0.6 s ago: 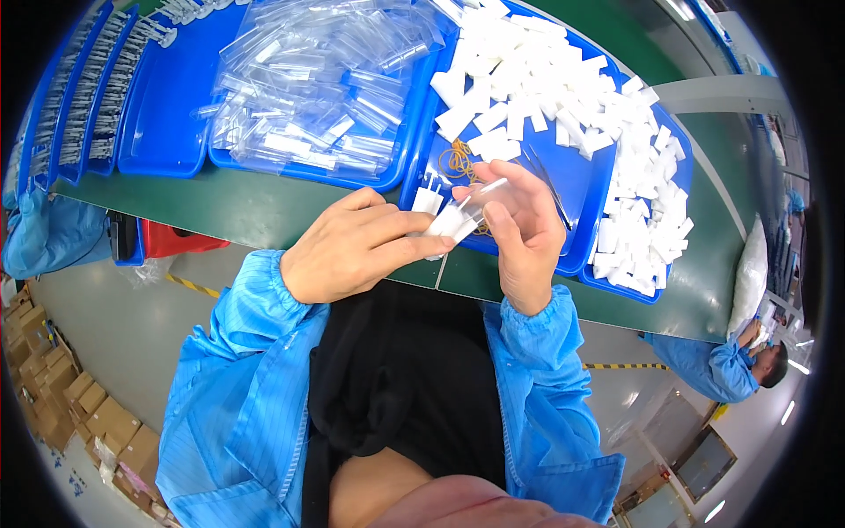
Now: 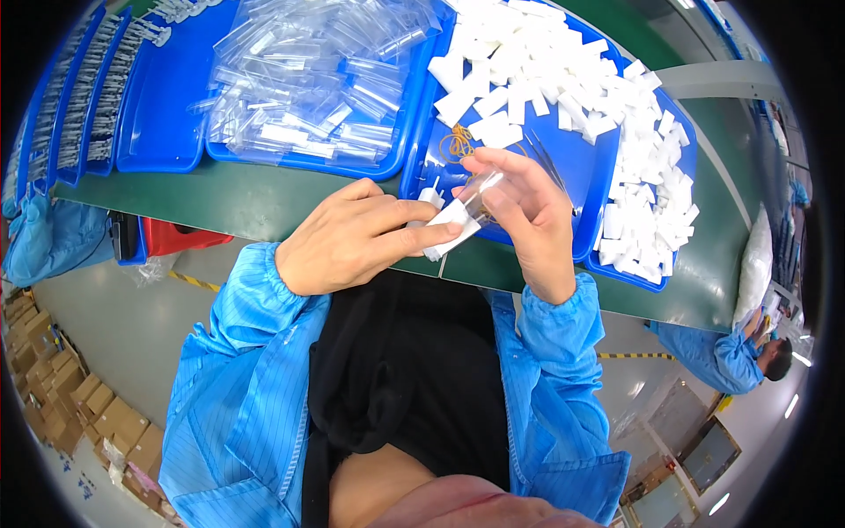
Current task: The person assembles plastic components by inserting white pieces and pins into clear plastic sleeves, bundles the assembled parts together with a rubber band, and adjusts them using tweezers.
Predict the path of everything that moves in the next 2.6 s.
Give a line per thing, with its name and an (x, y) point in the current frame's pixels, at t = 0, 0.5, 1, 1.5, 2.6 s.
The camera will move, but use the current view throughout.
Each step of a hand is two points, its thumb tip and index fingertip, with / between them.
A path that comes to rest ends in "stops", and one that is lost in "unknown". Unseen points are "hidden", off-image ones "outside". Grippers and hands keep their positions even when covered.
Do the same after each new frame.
clear plastic sleeve: (465, 213) (466, 209) (466, 202) (473, 197) (476, 199)
white plastic piece with pin: (448, 220) (448, 214) (446, 207) (447, 202) (457, 204)
left hand: (408, 247)/(446, 226) (411, 239)/(452, 215) (433, 223)/(423, 187) (452, 208)/(435, 175) (445, 206)/(439, 187)
right hand: (489, 190)/(482, 152) (493, 193)/(490, 154) (492, 177)/(494, 136) (492, 185)/(493, 140) (494, 186)/(504, 138)

